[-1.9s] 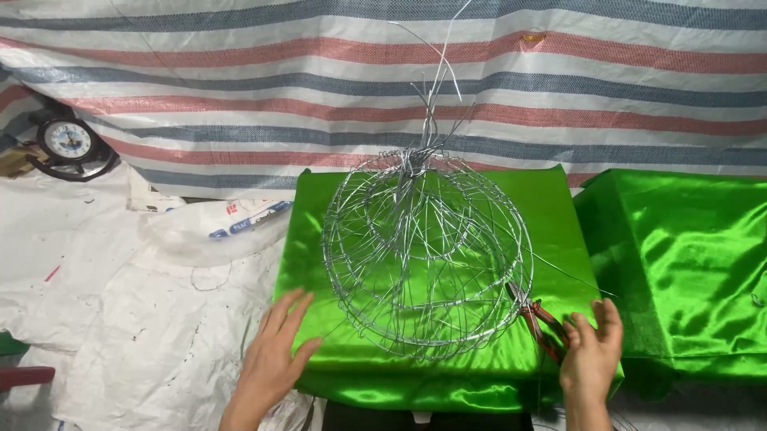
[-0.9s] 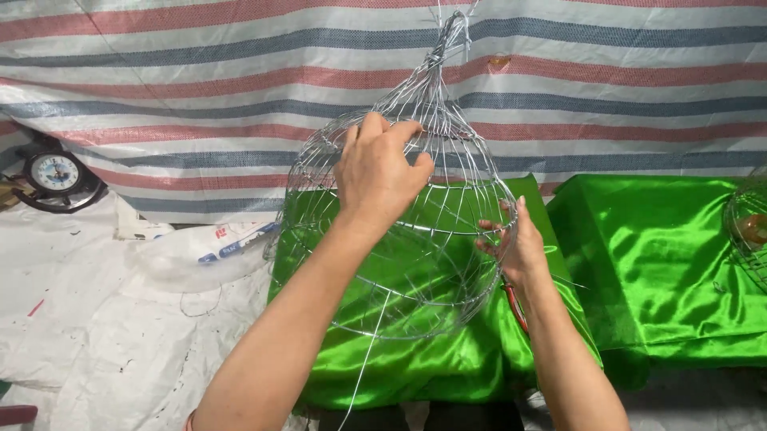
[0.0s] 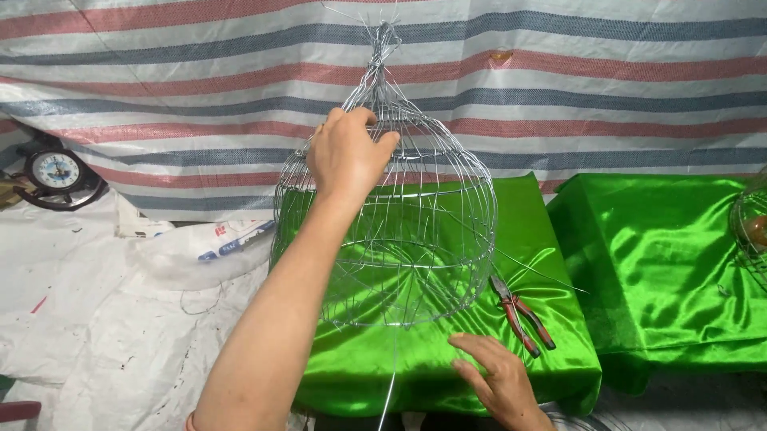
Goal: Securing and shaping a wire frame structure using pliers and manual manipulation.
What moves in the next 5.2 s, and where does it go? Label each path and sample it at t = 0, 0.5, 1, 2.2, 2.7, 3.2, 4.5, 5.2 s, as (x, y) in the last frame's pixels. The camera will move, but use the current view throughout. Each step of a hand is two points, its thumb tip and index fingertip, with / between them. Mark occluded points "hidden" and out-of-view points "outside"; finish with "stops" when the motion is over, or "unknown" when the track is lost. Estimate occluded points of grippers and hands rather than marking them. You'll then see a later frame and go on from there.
silver wire cage frame: (386, 204) (380, 225) (379, 221) (364, 219) (361, 216) (363, 210) (373, 183) (362, 213)
left hand: (395, 134)/(372, 117) (396, 186)/(374, 166) (391, 338)/(379, 290) (383, 343)/(362, 331) (380, 340)/(363, 330) (392, 318)/(379, 336) (386, 281)/(380, 289) (389, 319)/(386, 331)
right hand: (453, 365)/(451, 339) (383, 323)/(404, 314) (397, 306)/(411, 307) (414, 323)/(411, 336) (419, 320)/(415, 331) (409, 372)/(423, 332) (405, 334)/(402, 314) (395, 316)/(372, 298)

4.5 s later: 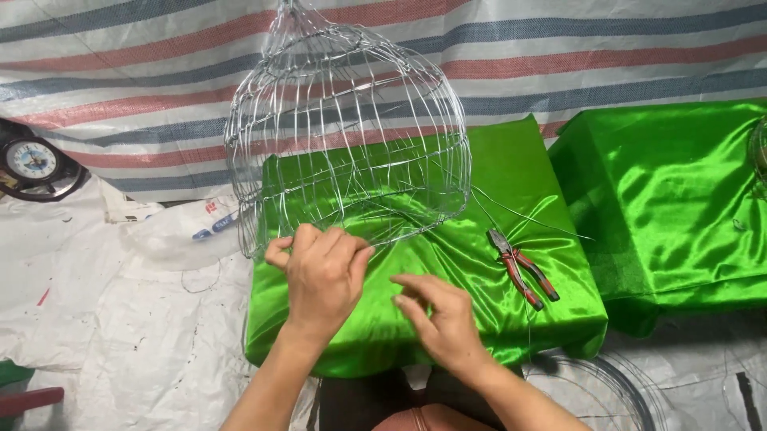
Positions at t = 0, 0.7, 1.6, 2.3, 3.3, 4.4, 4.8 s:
silver wire cage frame: (348, 138) (339, 172) (344, 173) (334, 180) (364, 177) (352, 182) (352, 180)
left hand: (370, 245)/(364, 255) (375, 287)/(373, 299) (387, 282)/(373, 279) (363, 306)/(353, 298) (376, 302)/(392, 302) (391, 325)/(376, 303) (395, 326)/(376, 303)
right hand: (395, 300)/(391, 279) (381, 283)/(357, 265) (389, 275)/(376, 259) (378, 298)/(353, 288) (401, 352)/(410, 362) (521, 278)/(537, 277) (542, 264)/(549, 260)

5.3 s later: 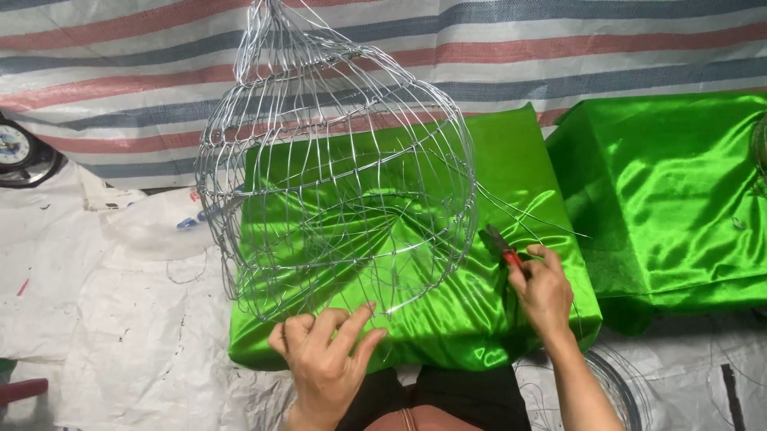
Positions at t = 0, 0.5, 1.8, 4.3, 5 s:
silver wire cage frame: (336, 177) (323, 182) (326, 190) (325, 199) (329, 201)
red and black pliers: (509, 256) (476, 379) (400, 383) hidden (403, 395)
left hand: (391, 332)/(369, 310) (378, 323)/(372, 304) (372, 343)/(376, 325) (361, 341)/(373, 331) (381, 341)/(378, 339)
right hand: (511, 270)/(520, 277) (468, 390)/(480, 404) outside/(406, 427) unknown

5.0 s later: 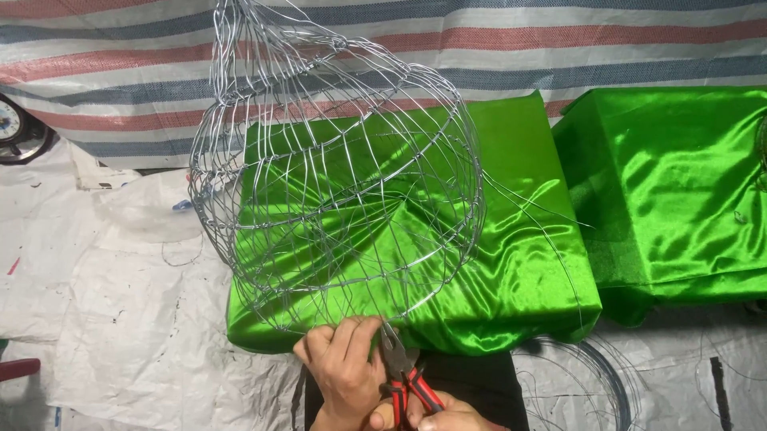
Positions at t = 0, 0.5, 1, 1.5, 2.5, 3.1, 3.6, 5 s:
silver wire cage frame: (336, 180) (327, 181) (327, 174) (331, 173) (331, 188) (338, 197) (327, 188) (341, 202)
red and black pliers: (405, 376) (497, 320) (489, 271) stops
left hand: (384, 322)/(381, 320) (389, 338)/(361, 321) (379, 318)/(350, 315) (376, 316)/(353, 317) (327, 315)/(301, 291) (392, 366)/(384, 343) (393, 322)/(378, 305) (386, 343)/(389, 332)
right hand: (425, 428)/(419, 424) (487, 353)/(492, 324) (454, 298)/(464, 279) (387, 321)/(390, 296) (387, 335)/(387, 317) (400, 343)/(398, 322) (392, 326)/(390, 304) (387, 320)/(411, 318)

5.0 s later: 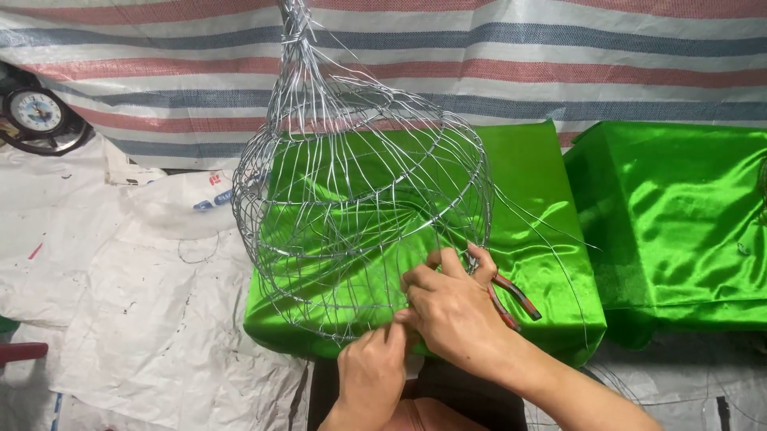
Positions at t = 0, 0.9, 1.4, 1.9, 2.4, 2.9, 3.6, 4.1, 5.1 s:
silver wire cage frame: (363, 201) (353, 185) (354, 201) (355, 217) (373, 204) (377, 175) (394, 173) (395, 163) (388, 187)
left hand: (394, 337)/(398, 327) (404, 332)/(401, 287) (407, 344)/(398, 318) (298, 233)/(266, 190) (313, 207)/(306, 200) (312, 196)/(308, 193) (335, 165)/(328, 167) (343, 148)/(334, 150) (345, 230)/(319, 202)
right hand: (399, 311)/(421, 311) (416, 337)/(409, 322) (400, 347)/(404, 314) (401, 344)/(392, 327) (405, 334)/(409, 325) (398, 300)/(404, 270) (394, 317)/(381, 309) (383, 291)/(378, 283) (436, 308)/(434, 289)

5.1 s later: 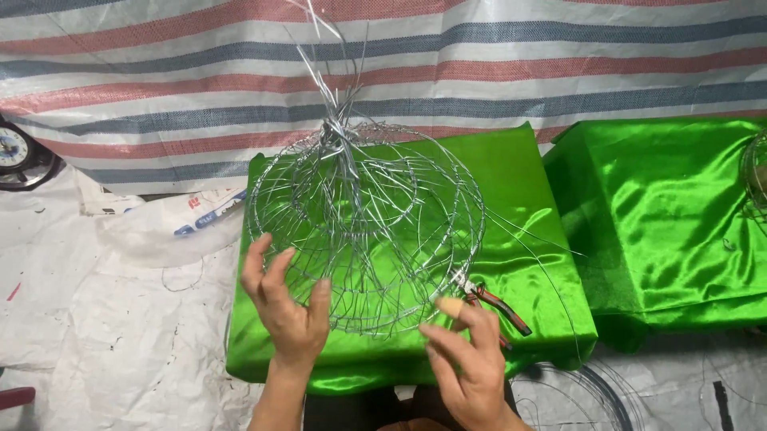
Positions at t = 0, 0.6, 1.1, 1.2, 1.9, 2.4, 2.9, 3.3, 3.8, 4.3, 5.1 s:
long curved wire strand: (544, 267) (544, 267) (544, 267) (544, 267) (544, 267) (544, 267) (544, 267) (544, 267) (544, 267) (544, 267) (586, 270)
left hand: (323, 275)/(292, 248) (378, 283)/(374, 267) (373, 292)/(378, 272) (374, 291)/(376, 271) (384, 277)/(369, 275) (367, 268)/(361, 276) (373, 313)/(345, 298) (365, 339)/(348, 332) (387, 307)/(346, 290) (377, 283)/(382, 269) (376, 334)/(373, 324)
right hand: (425, 345)/(422, 327) (399, 310)/(404, 276) (384, 315)/(391, 287) (379, 315)/(394, 283) (375, 312)/(380, 292) (371, 313)/(378, 289) (376, 316)/(381, 286) (410, 303)/(407, 286) (404, 286)/(406, 274) (414, 282)/(405, 280) (589, 280)/(589, 279)

